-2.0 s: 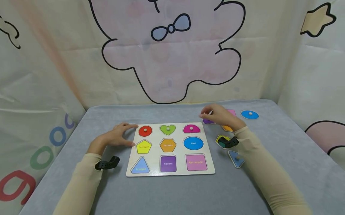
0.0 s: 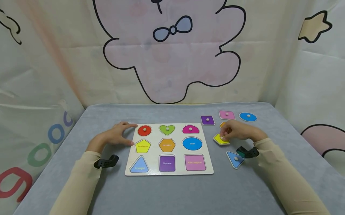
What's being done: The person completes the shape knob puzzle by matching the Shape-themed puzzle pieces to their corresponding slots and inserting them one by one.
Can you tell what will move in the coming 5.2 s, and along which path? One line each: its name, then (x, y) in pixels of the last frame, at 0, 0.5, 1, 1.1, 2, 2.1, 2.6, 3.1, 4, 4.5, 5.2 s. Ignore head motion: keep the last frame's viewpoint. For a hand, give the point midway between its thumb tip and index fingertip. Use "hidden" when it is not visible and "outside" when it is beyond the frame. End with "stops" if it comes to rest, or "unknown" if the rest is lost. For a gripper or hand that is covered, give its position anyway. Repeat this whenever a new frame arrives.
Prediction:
yellow pentagon puzzle piece: (222, 139) (218, 135) (216, 133) (215, 133) (208, 132) (206, 132) (198, 134) (190, 136) (174, 135) (162, 136) (147, 141)
right hand: (225, 140) (221, 135) (219, 134) (219, 134) (211, 132) (209, 132) (201, 134) (193, 136) (177, 136) (164, 137) (148, 142)

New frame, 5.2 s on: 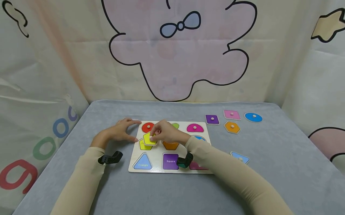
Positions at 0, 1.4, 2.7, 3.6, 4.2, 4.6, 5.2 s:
right hand: (152, 140) (147, 144) (147, 141) (176, 132) (198, 119) (216, 114) (235, 126)

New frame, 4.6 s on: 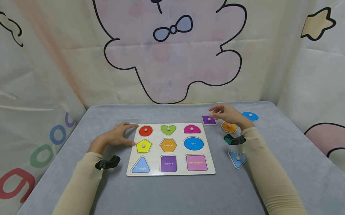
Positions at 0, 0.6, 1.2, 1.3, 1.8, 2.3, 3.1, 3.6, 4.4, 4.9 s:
orange hexagon puzzle piece: (229, 127) (229, 127) (229, 127) (229, 126) (229, 126) (225, 124) (216, 124) (209, 123) (195, 128) (190, 131)
right hand: (212, 114) (231, 126) (232, 128) (232, 128) (232, 127) (228, 124) (219, 124) (211, 124) (198, 128) (192, 132)

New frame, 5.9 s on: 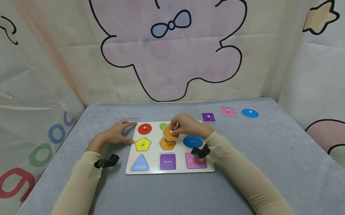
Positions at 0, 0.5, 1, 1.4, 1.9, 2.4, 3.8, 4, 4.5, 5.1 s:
orange hexagon puzzle piece: (171, 133) (168, 138) (167, 142) stops
right hand: (173, 134) (169, 139) (168, 143) (168, 144) (169, 145) (169, 145) (182, 118) (195, 114) (227, 107) (245, 101)

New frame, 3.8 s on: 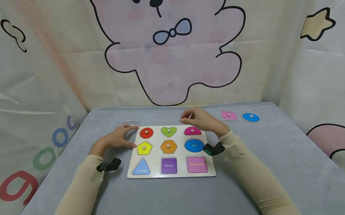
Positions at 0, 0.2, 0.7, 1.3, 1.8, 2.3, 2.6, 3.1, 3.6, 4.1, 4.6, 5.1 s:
blue oval puzzle piece: (251, 118) (251, 118) (251, 118) (251, 118) (251, 118) (250, 117) (250, 117) (250, 118) (247, 111) (235, 113) (225, 116) (217, 120)
right hand: (183, 122) (195, 117) (227, 110) (245, 105) (252, 109) (255, 114) (255, 116) (255, 118) (253, 112) (240, 113) (230, 116) (222, 120)

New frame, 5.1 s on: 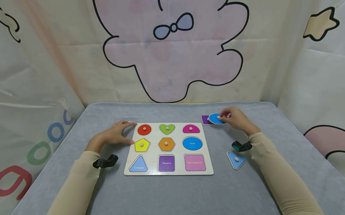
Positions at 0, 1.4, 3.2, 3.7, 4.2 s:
blue oval puzzle piece: (217, 119) (199, 132) (192, 143) stops
right hand: (222, 119) (203, 133) (196, 143) stops

